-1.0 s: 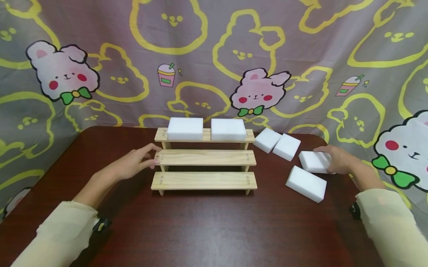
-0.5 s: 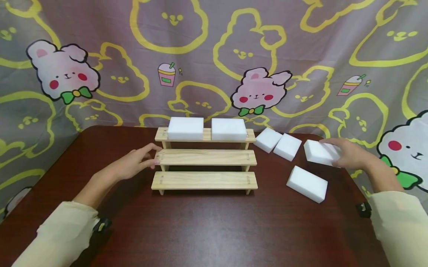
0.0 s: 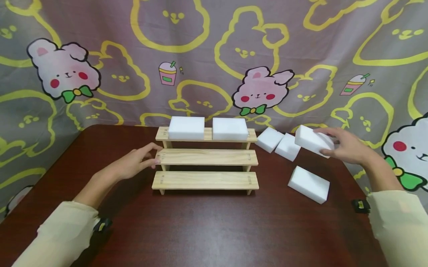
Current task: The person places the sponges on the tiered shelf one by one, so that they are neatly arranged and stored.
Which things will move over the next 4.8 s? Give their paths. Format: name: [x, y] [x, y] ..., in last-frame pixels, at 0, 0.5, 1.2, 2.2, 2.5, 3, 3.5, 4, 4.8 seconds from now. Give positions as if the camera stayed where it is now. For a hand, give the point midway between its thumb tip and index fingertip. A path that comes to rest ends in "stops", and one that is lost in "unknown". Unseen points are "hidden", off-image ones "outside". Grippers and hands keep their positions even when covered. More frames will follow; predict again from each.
white rectangular sponge: [314, 141] [301, 140] [291, 142] [272, 151] [264, 153] [252, 156] [242, 157] [236, 156] [213, 158]
right hand: [317, 142] [304, 141] [293, 144] [275, 153] [268, 155] [256, 158] [246, 160] [238, 156] [219, 161]

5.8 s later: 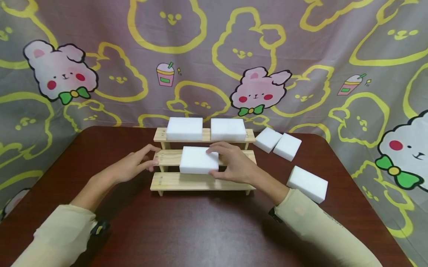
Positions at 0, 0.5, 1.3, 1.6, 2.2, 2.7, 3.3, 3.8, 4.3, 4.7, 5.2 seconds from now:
white rectangular sponge: [199, 160] [186, 158] [181, 158] [183, 157] [182, 154] stops
right hand: [208, 164] [195, 162] [192, 161] [195, 159] [195, 155] [195, 156] [197, 156] [209, 160] [230, 162] [250, 163] [272, 161]

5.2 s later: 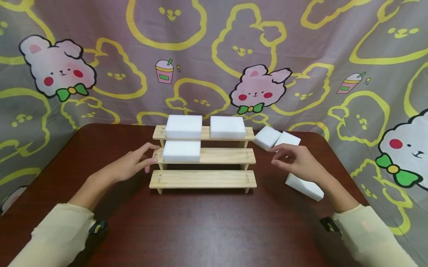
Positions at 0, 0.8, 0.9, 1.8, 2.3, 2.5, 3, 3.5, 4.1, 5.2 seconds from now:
white rectangular sponge: [306, 183] [306, 183] [306, 183] [298, 180] [292, 179] [291, 178] [287, 168] [283, 162] [277, 159] [256, 161]
right hand: [271, 159] [294, 167] [296, 169] [286, 175] [282, 177] [284, 177] [285, 167] [282, 161] [276, 159] [256, 160]

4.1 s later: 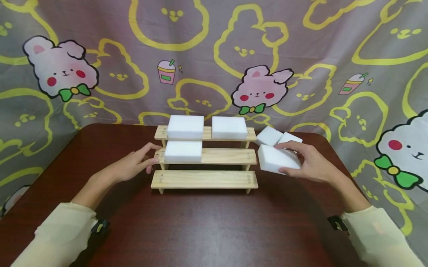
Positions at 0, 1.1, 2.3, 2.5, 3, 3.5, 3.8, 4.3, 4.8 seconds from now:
white rectangular sponge: [279, 160] [258, 162] [240, 159] [237, 158] [231, 156] stops
right hand: [278, 160] [257, 161] [242, 159] [239, 159] [233, 159] [236, 161] [240, 160] stops

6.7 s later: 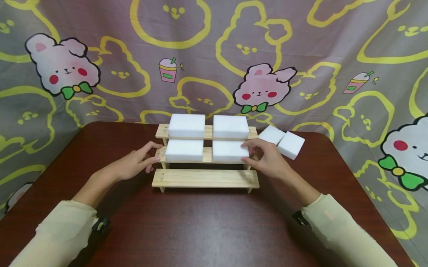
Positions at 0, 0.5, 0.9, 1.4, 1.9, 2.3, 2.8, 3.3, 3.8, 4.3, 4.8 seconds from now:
white rectangular sponge: [291, 145] [291, 145] [291, 145] [291, 145] [291, 145] [290, 146] [290, 145] [291, 147] [290, 152] [287, 155] [289, 156]
right hand: [242, 154] [251, 152] [275, 148] [287, 146] [291, 143] [292, 141] [291, 140] [292, 141] [295, 145] [292, 150] [294, 155]

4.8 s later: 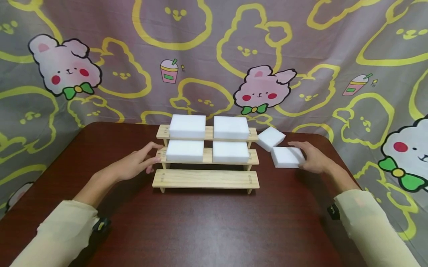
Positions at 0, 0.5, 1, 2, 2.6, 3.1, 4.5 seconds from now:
white rectangular sponge: [288, 157] [291, 157] [288, 154] [281, 147] [281, 143] [280, 144] [255, 160]
right hand: [294, 156] [297, 156] [294, 154] [289, 145] [289, 141] [288, 143] [263, 160]

